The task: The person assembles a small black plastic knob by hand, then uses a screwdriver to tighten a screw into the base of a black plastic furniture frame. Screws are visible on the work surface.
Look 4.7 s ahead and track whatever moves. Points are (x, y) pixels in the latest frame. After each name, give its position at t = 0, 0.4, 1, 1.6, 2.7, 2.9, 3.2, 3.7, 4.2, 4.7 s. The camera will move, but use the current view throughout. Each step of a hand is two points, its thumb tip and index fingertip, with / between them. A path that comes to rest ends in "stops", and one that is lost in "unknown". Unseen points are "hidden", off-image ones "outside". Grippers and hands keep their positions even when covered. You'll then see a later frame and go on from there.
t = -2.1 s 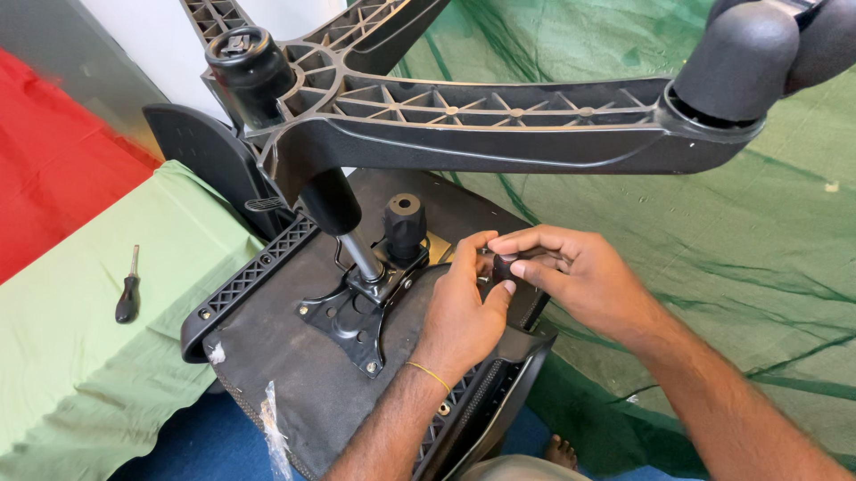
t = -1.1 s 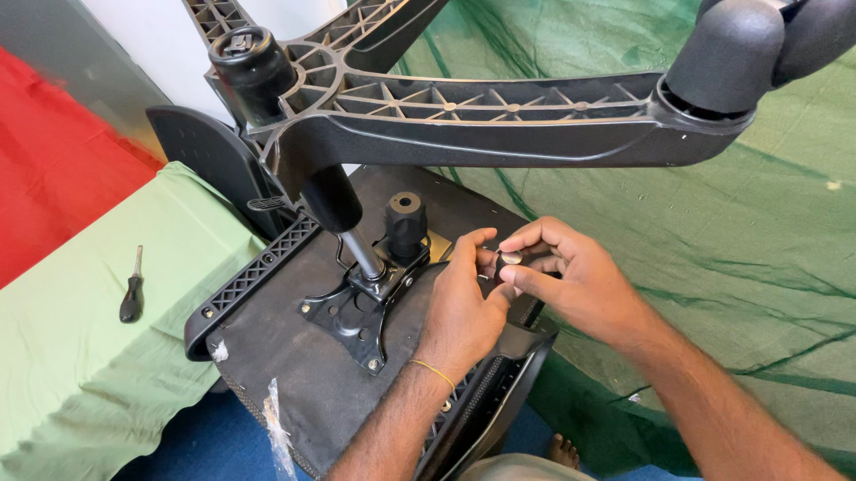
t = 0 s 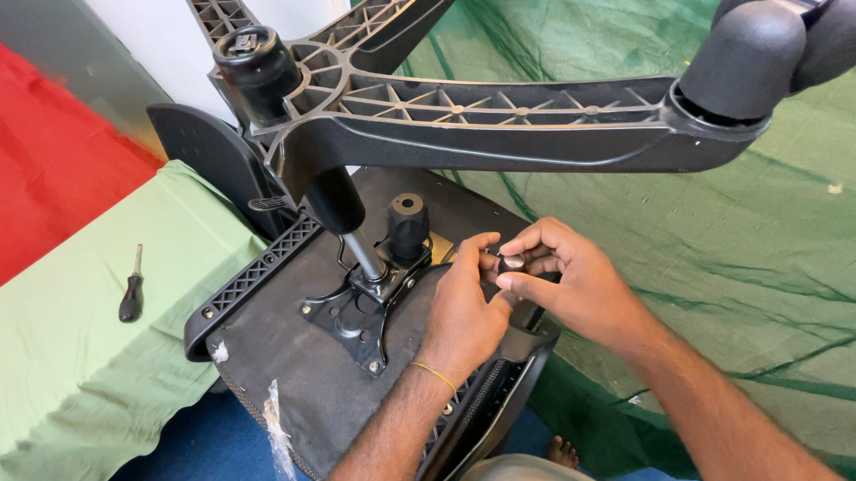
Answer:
right hand: (508, 283)/(507, 255) (509, 280)/(506, 261) (508, 280)/(503, 258) (509, 280)/(511, 260) (504, 278)/(509, 258) (518, 276)/(503, 255) (510, 274)/(502, 256) (514, 275)/(490, 256) (507, 276)/(490, 263) (503, 280)/(504, 260)

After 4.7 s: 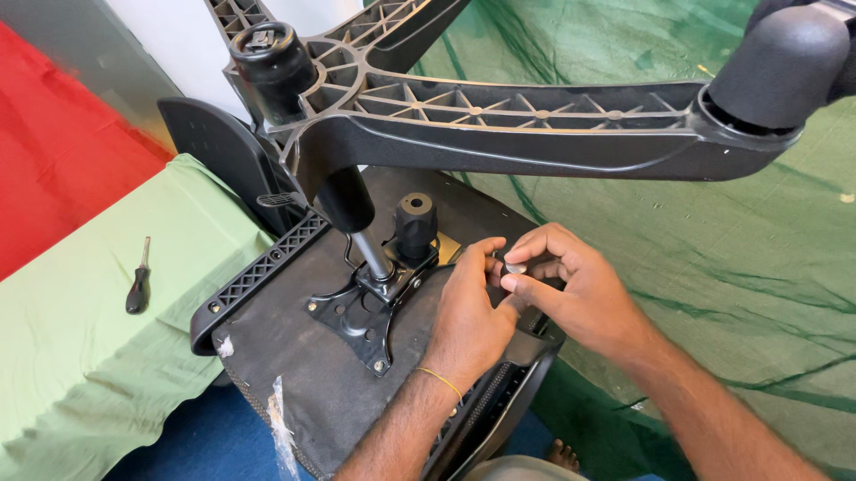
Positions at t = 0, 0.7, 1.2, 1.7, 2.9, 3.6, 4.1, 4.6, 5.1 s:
red and black screwdriver: (514, 271) (510, 274) (517, 268) (518, 271) (519, 270) (518, 275) (528, 277) (526, 276) (474, 321)
left hand: (523, 297)/(500, 241) (524, 295)/(497, 238) (527, 295)/(500, 238) (525, 295)/(498, 235) (527, 293)/(502, 238) (523, 292)/(507, 243) (531, 309)/(514, 272) (491, 334)/(496, 328) (389, 318)/(401, 309)
right hand: (511, 283)/(513, 263) (518, 282)/(504, 261) (518, 272)/(512, 256) (512, 280)/(516, 258) (522, 279)/(511, 255) (527, 281)/(508, 262) (518, 300)/(508, 264) (536, 254)/(539, 226) (482, 332)/(486, 317)

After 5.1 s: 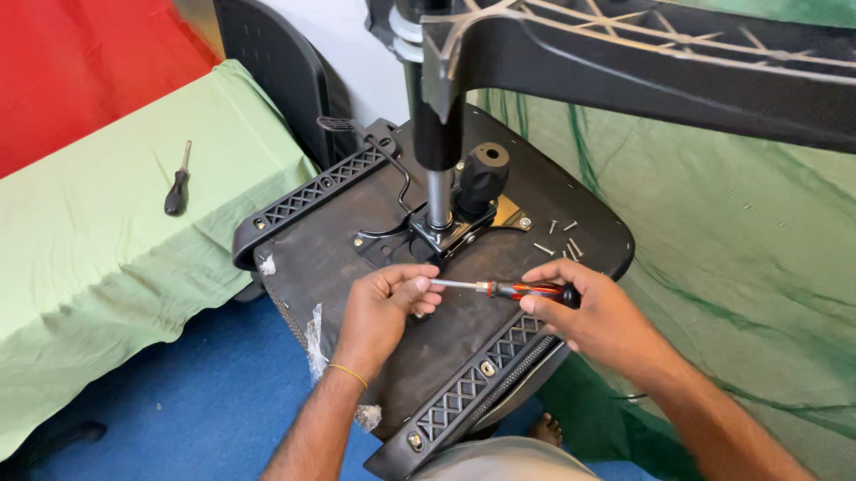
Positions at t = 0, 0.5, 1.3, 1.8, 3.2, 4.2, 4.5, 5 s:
red and black screwdriver: (515, 290) (540, 254) (665, 245) (662, 245) (568, 301) (627, 321) (557, 319) (527, 314)
silver screw: (543, 249) (543, 249) hidden hidden (503, 353) (504, 360) (504, 361) hidden
left hand: (424, 278)/(436, 270) (445, 269)/(451, 270) (517, 256)/(524, 245) (541, 279)/(539, 273) (505, 356)/(519, 342) (494, 338)/(492, 330) (498, 344)/(498, 327) (496, 343)/(496, 316)
right hand: (523, 302)/(527, 288) (564, 239)/(561, 244) (702, 200)/(683, 214) (698, 193)/(678, 209) (592, 258)/(565, 260) (577, 314)/(588, 325) (524, 336)/(523, 323) (504, 339)/(507, 329)

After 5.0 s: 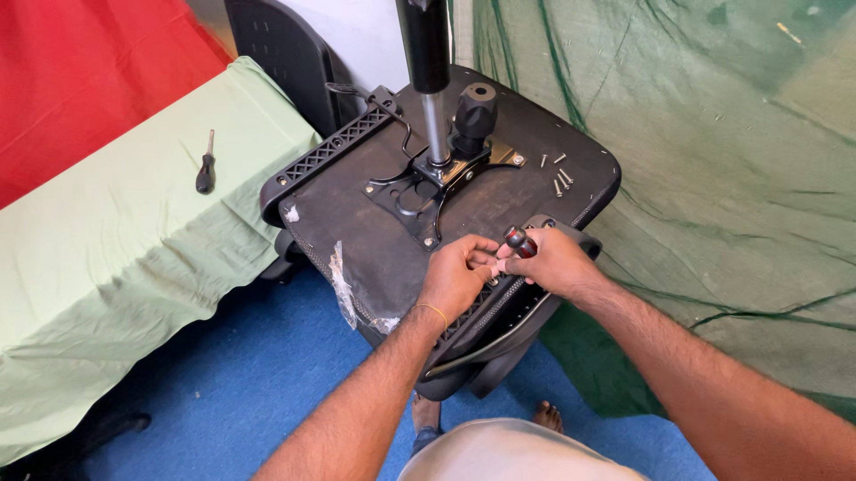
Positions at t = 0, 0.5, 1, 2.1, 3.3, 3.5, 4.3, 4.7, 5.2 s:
red and black screwdriver: (522, 244) (514, 254) (518, 250) (513, 255) (507, 261) (500, 265) (534, 217) (527, 223) (520, 231)
left hand: (495, 269)/(495, 248) (497, 271)/(495, 253) (499, 268)/(498, 250) (489, 275)/(493, 257) (487, 269)/(493, 255) (483, 268)/(488, 255) (498, 287)/(495, 275) (494, 296)/(497, 281) (496, 297)/(496, 283)
right hand: (502, 267)/(505, 261) (500, 273)/(502, 266) (504, 268)/(501, 264) (507, 277)/(503, 266) (498, 283)/(514, 276) (493, 286)/(506, 273) (523, 207)/(516, 193) (519, 219)/(512, 201) (508, 232)/(503, 211)

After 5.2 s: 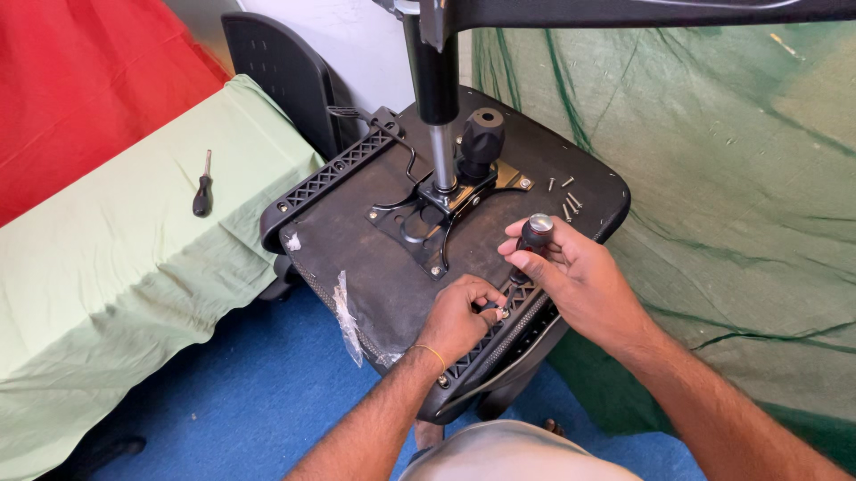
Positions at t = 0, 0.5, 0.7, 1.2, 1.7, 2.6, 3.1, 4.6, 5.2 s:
left hand: (503, 316)/(502, 302) (500, 316)/(500, 304) (497, 311)/(498, 302) (530, 277)/(516, 243) (515, 272)/(522, 247) (508, 270)/(514, 214) (521, 275)/(511, 218) (514, 266)/(511, 206) (531, 274)/(516, 207)
right hand: (516, 255)/(511, 232) (532, 260)/(515, 214) (518, 264)/(522, 231) (505, 258)/(527, 225) (526, 261)/(521, 227) (532, 259)/(527, 244) (520, 263)/(531, 242) (534, 249)/(521, 231) (529, 255)/(518, 235)

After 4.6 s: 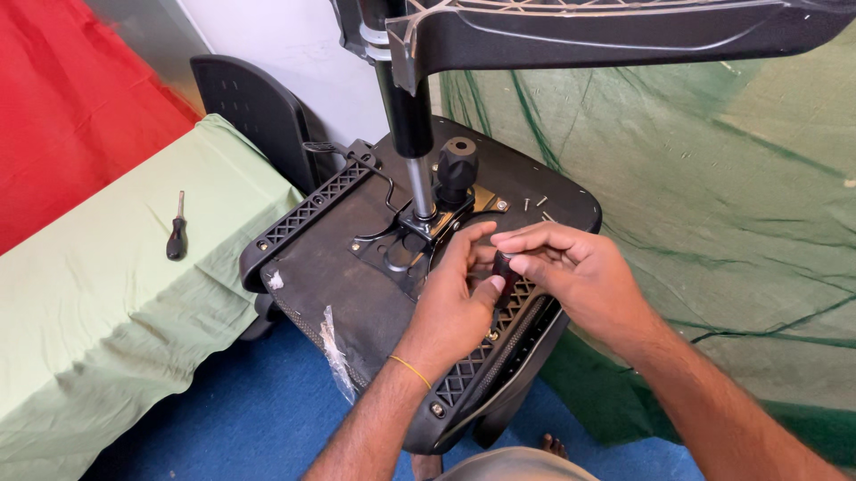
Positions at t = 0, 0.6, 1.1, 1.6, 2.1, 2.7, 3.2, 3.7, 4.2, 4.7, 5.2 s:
left hand: (502, 281)/(496, 223) (520, 288)/(500, 224) (513, 284)/(500, 224) (507, 287)/(506, 230) (511, 283)/(502, 226) (506, 288)/(490, 226) (514, 288)/(493, 228) (511, 293)/(490, 230) (511, 285)/(491, 226) (518, 289)/(491, 229) (526, 287)/(493, 224)
right hand: (521, 264)/(507, 247) (516, 270)/(504, 252) (515, 267)/(501, 250) (519, 271)/(502, 247) (517, 269)/(501, 251) (523, 270)/(502, 248) (513, 270)/(504, 255) (508, 270)/(508, 252) (496, 274)/(498, 255) (505, 269)/(510, 250) (511, 271)/(500, 249)

